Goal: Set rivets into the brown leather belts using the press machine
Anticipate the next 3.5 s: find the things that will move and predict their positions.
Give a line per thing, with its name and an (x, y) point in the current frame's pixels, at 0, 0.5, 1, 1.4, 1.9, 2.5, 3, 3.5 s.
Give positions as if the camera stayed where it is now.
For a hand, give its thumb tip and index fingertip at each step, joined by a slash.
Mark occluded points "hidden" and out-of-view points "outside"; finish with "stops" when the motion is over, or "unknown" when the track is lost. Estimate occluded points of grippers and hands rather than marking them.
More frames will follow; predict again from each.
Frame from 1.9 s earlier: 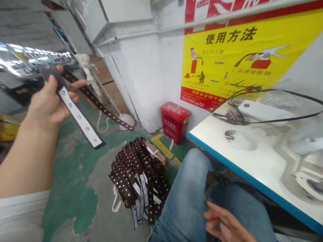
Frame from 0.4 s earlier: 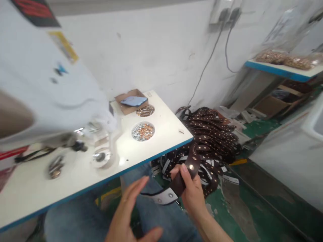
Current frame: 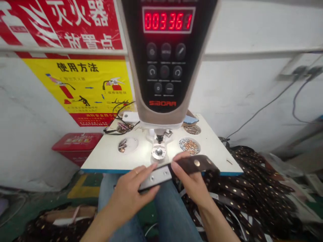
brown studded leather belt: (186, 165) (174, 147) (182, 151) (180, 147) (185, 158) (182, 148) (171, 149) (171, 148)
left hand: (157, 183)/(158, 164) (151, 160)/(151, 146) (152, 166)/(152, 151) (152, 160)/(152, 144) (155, 167)/(154, 150) (152, 159)/(151, 143) (151, 153)/(153, 145) (149, 149)/(153, 146)
right hand: (175, 165)/(176, 165) (164, 144)/(166, 146) (173, 147)/(176, 147) (172, 142)/(174, 144) (168, 152)/(170, 150) (170, 145)/(172, 146) stops

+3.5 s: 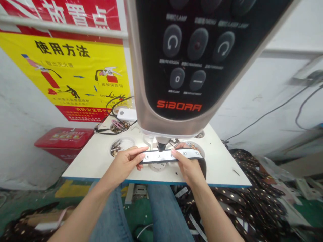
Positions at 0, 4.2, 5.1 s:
brown studded leather belt: hidden (262, 237) (175, 155)
right hand: (173, 152)/(177, 151) (269, 217)/(258, 230) (166, 150)/(166, 150)

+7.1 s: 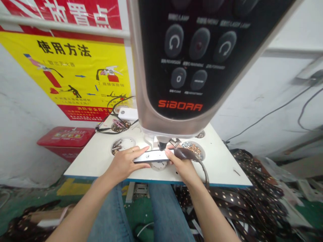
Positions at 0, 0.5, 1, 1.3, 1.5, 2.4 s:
brown studded leather belt: (176, 154) (172, 157) (172, 156) (168, 155) (173, 167) (182, 165)
left hand: (149, 165)/(149, 146) (152, 163)/(153, 147) (148, 158)/(149, 147) (151, 166)/(152, 147) (156, 170)/(159, 152) (148, 162)/(151, 153)
right hand: (167, 149)/(167, 151) (172, 155)/(174, 153) (168, 153)/(169, 153) (174, 153)/(174, 151) (179, 160)/(180, 161) unknown

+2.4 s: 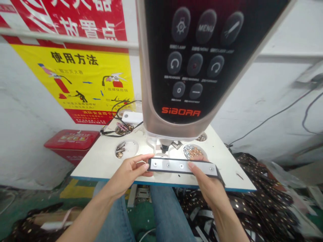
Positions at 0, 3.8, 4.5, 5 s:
left hand: (151, 163)/(154, 154) outside outside unknown

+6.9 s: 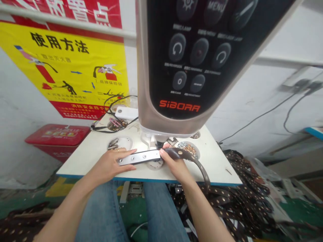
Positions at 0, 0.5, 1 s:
brown studded leather belt: (171, 153) (176, 163) (174, 153)
left hand: (137, 164)/(136, 150) (142, 172)/(145, 156) (142, 162)/(141, 146)
right hand: (160, 150)/(162, 151) (166, 158)/(167, 156) (164, 151)/(166, 151)

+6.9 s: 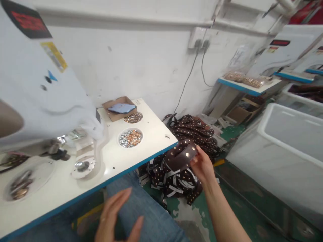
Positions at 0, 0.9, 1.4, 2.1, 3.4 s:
brown studded leather belt: (182, 157) (94, 158) (93, 159) (101, 156) (102, 157)
right hand: (195, 144)/(193, 153) (84, 162)/(90, 157) (85, 159)/(93, 155) (88, 159)/(95, 156) (94, 156)/(100, 154)

